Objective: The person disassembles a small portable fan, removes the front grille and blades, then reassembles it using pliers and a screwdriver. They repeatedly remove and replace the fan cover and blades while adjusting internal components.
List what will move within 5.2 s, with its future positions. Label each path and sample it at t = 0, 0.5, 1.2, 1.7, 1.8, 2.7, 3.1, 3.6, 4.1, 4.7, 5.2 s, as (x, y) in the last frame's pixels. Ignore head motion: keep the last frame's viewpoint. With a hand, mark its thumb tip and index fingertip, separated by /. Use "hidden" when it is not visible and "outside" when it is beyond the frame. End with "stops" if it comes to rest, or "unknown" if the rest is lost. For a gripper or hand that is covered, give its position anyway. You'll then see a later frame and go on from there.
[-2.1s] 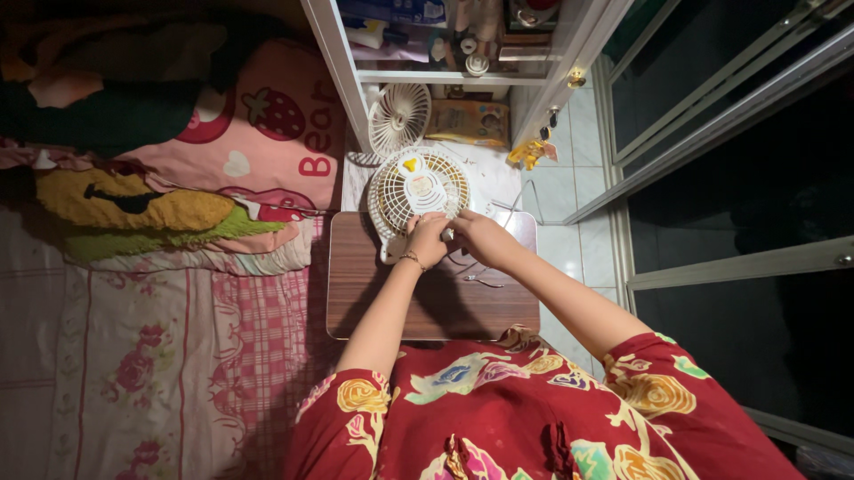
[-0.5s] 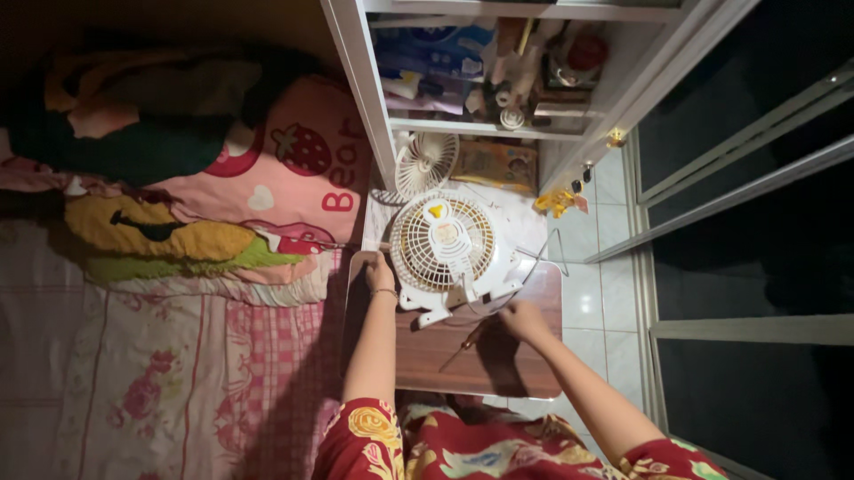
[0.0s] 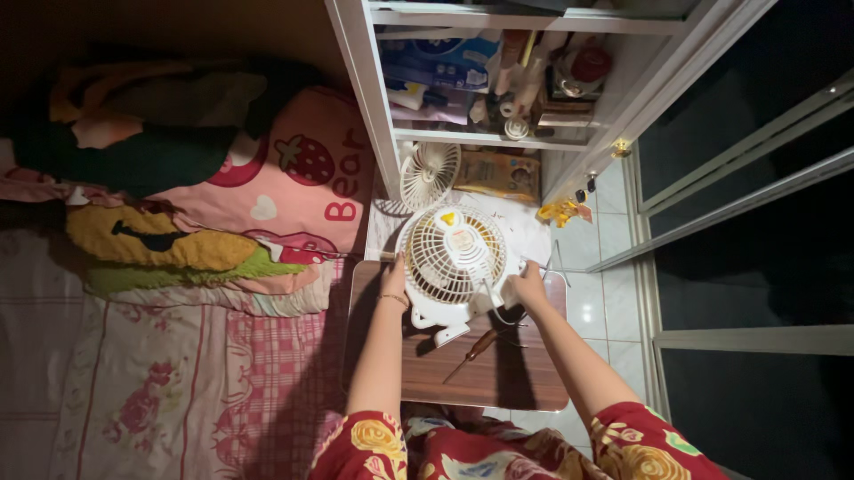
yellow, blue and white portable fan: (454, 263) (449, 248) (529, 248) (526, 235) (533, 230) (526, 265) (513, 278) (482, 295) (463, 299) (441, 324) (439, 340)
left hand: (400, 247)/(408, 252) (396, 255)/(404, 244) (526, 308)/(520, 250) (516, 286)/(487, 241) (517, 289)/(488, 242) (504, 344)/(495, 301) (432, 302)/(446, 260) (435, 280)/(429, 263) (420, 282)/(410, 265) (399, 303)/(393, 283) (404, 305)/(403, 282)
right hand: (507, 273)/(526, 257) (522, 257)/(523, 255) (533, 222)/(513, 213) (533, 207)/(510, 197) (530, 206)/(506, 197) (562, 214)/(533, 209) (563, 210)/(532, 209) (559, 228)/(529, 228) (548, 248)/(525, 248) (523, 276)/(511, 284) (505, 245)/(506, 245)

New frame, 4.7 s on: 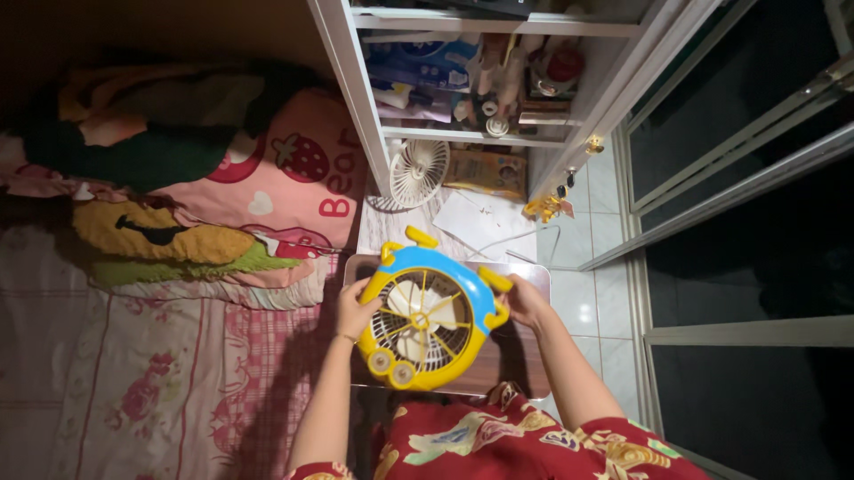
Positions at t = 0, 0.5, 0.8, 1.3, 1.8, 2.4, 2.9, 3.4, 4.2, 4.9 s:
yellow, blue and white portable fan: (423, 320) (420, 336) (425, 343) (431, 348) (431, 348) (431, 348) (431, 348) (431, 348) (415, 320) (436, 277)
left hand: (379, 299)/(374, 280) (383, 301)/(383, 278) (392, 294)/(387, 279) (403, 237)/(407, 227) (405, 225)/(401, 214) (409, 229)/(407, 230) (490, 214)/(488, 214) (465, 215)/(465, 207) (381, 288)/(378, 273) (387, 278)/(374, 270)
right hand: (500, 273)/(488, 281) (485, 244)/(486, 243) (469, 241)/(471, 232) (481, 221)/(479, 216) (500, 263)/(505, 264) (502, 251)/(507, 252) (510, 218)/(510, 219) (521, 229)/(517, 232) (482, 300)/(476, 310) (494, 256)/(503, 245)

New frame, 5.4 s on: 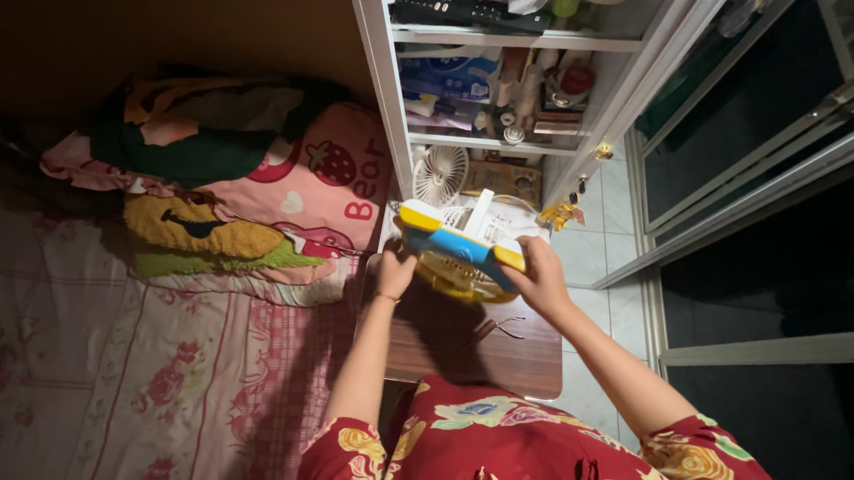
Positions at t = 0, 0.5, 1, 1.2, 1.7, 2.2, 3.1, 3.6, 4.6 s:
yellow, blue and white portable fan: (462, 251) (454, 254) (459, 277) (463, 273) (468, 257) (464, 264) (454, 245) (457, 249) (452, 242)
left hand: (414, 258)/(406, 249) (460, 245)/(451, 234) (445, 239)/(455, 241) (439, 232)/(455, 236) (437, 222)/(458, 231) (433, 233)/(452, 234) (407, 261)/(425, 250) (403, 230)/(412, 237) (402, 310)/(405, 271)
right hand: (502, 267)/(518, 243) (484, 282)/(496, 252) (478, 309)/(473, 265) (485, 313)/(473, 262) (489, 307)/(471, 263) (485, 311)/(462, 270) (488, 281)/(467, 270) (497, 294)/(481, 291) (533, 255)/(523, 246)

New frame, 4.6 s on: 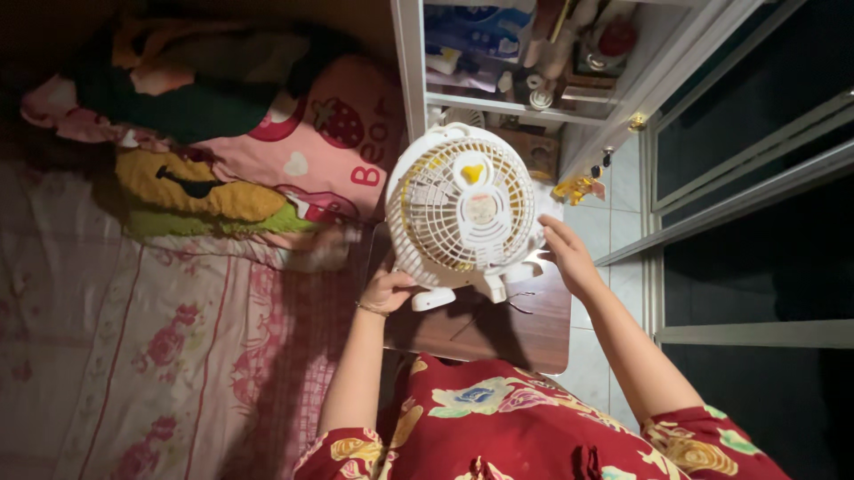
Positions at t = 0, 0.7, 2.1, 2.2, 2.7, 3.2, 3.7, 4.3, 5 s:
yellow, blue and white portable fan: (463, 213) (443, 248) (463, 265) (463, 268) (469, 263) (464, 268) (467, 260) (457, 243) (464, 241)
brown-handled screwdriver: (467, 325) (467, 325) (467, 325) (467, 325) (467, 325) (467, 325) (467, 325) (557, 284) (605, 203)
small metal pliers: (518, 301) hidden (528, 311) (531, 309) (571, 304) stops
left hand: (410, 281)/(414, 241) (399, 270)/(402, 258) (425, 268)/(418, 245) (445, 275)/(448, 257) (471, 314)/(481, 262) (466, 318)/(475, 312) (476, 297)/(478, 295) (496, 274)/(501, 260) (515, 300)/(507, 296)
right hand: (547, 230)/(536, 220) (511, 271)/(508, 255) (535, 332)/(536, 326) (543, 331)/(542, 325) (538, 321)/(531, 308) (532, 324)/(522, 310) (526, 319)/(522, 305) (550, 295)/(552, 289) (555, 237)/(562, 224)

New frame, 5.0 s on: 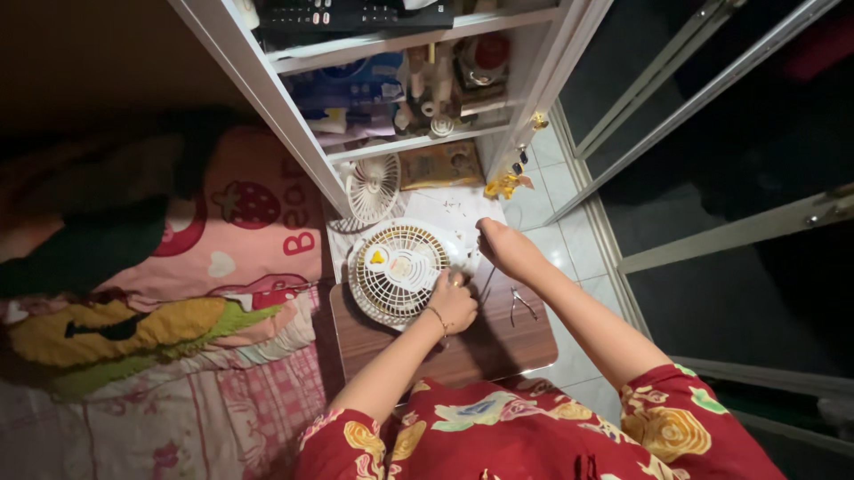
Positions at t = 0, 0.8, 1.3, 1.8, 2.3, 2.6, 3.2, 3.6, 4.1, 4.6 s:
yellow, blue and white portable fan: (404, 273) (404, 275) (392, 305) (388, 304) (391, 300) (393, 300) stops
brown-handled screwdriver: (482, 241) (480, 235) (478, 232) (459, 242) (448, 237) stops
left hand: (472, 310)/(464, 309) (460, 295)/(458, 300) (460, 306)/(459, 305) (452, 308)/(452, 307) (452, 298)/(455, 292) (454, 303)/(453, 300) (460, 291)/(459, 291) stops
right hand: (481, 243)/(483, 229) (485, 247)/(488, 236) (484, 249)/(487, 236) (467, 256)/(468, 242) (453, 241)/(456, 231) (452, 244)/(453, 234) (454, 239)/(461, 237) (465, 246)/(464, 246) (452, 247)/(468, 248) (466, 245)/(467, 245)

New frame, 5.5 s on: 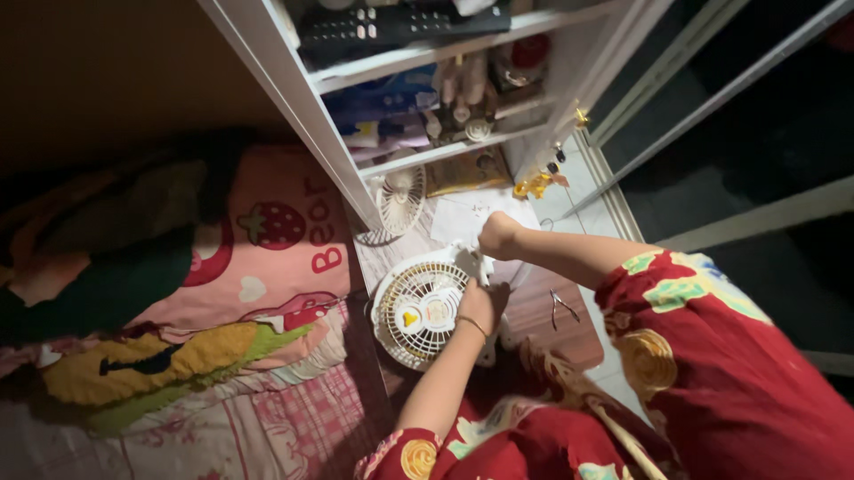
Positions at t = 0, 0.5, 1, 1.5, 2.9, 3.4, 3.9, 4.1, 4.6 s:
left hand: (498, 294)/(497, 298) (495, 270)/(476, 253) (489, 270)/(476, 254) (483, 264)/(478, 242) (485, 252)/(485, 248) (498, 248)/(492, 239) (485, 249)/(483, 249) (485, 247)/(486, 245) (479, 244)/(478, 245)
right hand: (498, 248)/(500, 249) (494, 243)/(499, 244) (488, 249)/(491, 246) (492, 250)/(497, 248) (484, 298)/(477, 290) stops

